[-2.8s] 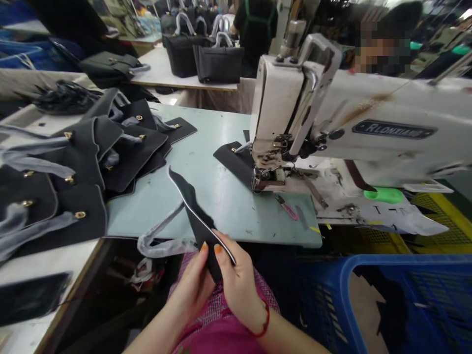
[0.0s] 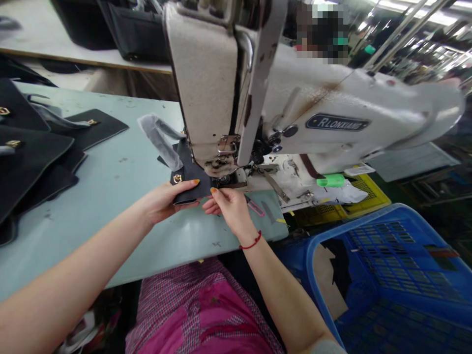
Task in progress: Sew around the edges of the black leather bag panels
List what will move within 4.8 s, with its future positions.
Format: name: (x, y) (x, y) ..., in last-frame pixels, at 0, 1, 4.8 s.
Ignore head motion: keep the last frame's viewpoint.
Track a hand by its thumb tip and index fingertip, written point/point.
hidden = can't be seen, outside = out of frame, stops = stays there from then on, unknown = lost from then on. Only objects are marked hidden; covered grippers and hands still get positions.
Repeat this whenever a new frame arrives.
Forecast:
black leather bag panel with wrapped handle: (190, 175) (186, 180) (162, 214)
pink thread snips: (255, 207) (255, 207) (192, 183)
right hand: (211, 187)/(207, 202) (209, 185)/(197, 203) (194, 190)/(200, 191)

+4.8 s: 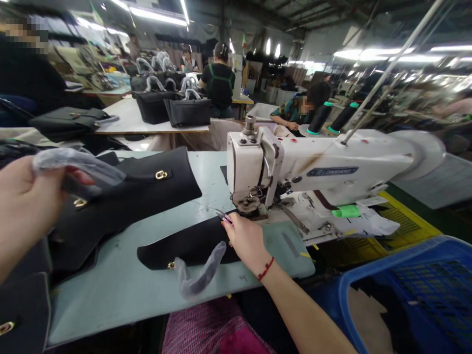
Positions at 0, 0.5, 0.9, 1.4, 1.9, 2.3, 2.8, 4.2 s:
pink thread snips: (225, 217) (278, 252) (275, 247) (270, 239) stops
right hand: (225, 223)/(229, 224) (279, 256)/(276, 253) (250, 234)/(243, 237) (239, 231)/(247, 247) (242, 230)/(253, 246) (241, 224)/(251, 239) (244, 240)/(246, 256) (243, 243)/(237, 256)

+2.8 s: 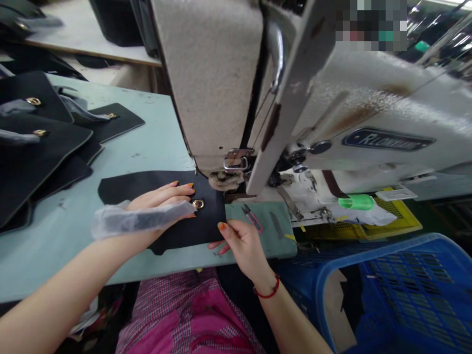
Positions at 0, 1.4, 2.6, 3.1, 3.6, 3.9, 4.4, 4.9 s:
black leather bag panel with wrapped handle: (166, 206) (160, 211) (149, 216) (153, 215) (171, 202) stops
left hand: (180, 205)/(186, 199) (183, 202)/(185, 196) (189, 200)/(185, 203) unknown
right hand: (219, 223)/(221, 240) (215, 228)/(208, 240) (216, 224)/(216, 242) (216, 208)/(217, 228) (215, 196)/(218, 215) (214, 196)/(217, 215) (220, 198)/(216, 214) (219, 209)/(214, 212)

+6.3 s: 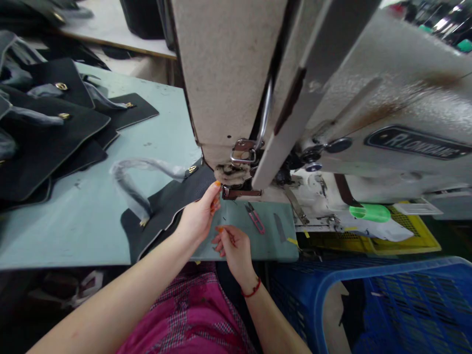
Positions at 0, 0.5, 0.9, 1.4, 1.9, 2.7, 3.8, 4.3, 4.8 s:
black leather bag panel with wrapped handle: (170, 205) (194, 198) (181, 241) (203, 254) (214, 229) (204, 263) (205, 243) (208, 226) (203, 213)
left hand: (221, 185)/(215, 198) (203, 197)/(208, 203) (220, 184)/(223, 177) (224, 182)/(227, 173) unknown
right hand: (221, 229)/(215, 231) (229, 204)/(213, 212) (214, 194)/(217, 216) (219, 192)/(226, 212) (216, 231)/(219, 242) (221, 236)/(220, 251) (222, 210)/(226, 226) (224, 194)/(227, 211) (226, 190)/(229, 210)

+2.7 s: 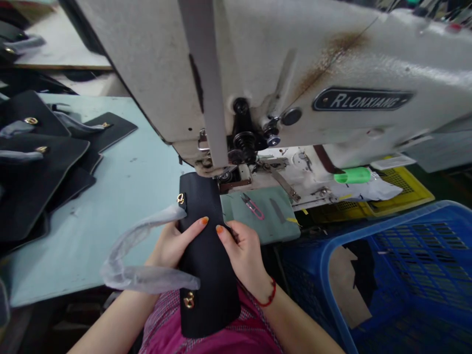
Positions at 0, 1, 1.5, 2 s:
black leather bag panel with wrapped handle: (206, 254) (204, 236) (204, 220) (197, 210)
left hand: (207, 219)/(203, 213) (207, 195)/(205, 194) (206, 181)/(204, 176) (202, 174)/(202, 167)
right hand: (219, 228)/(222, 242) (215, 204)/(223, 218) (214, 189)/(221, 204) (215, 184)/(223, 203)

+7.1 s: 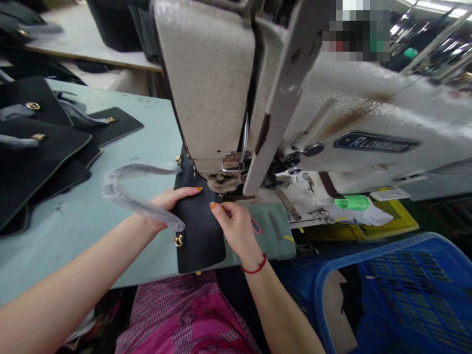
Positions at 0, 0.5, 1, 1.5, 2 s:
black leather bag panel with wrapped handle: (199, 211) (199, 208) (200, 206) (199, 200) (203, 207)
right hand: (211, 204)/(223, 223) (212, 201)/(225, 220) (213, 200)/(224, 219) (215, 205)/(216, 218) (227, 197)/(234, 210)

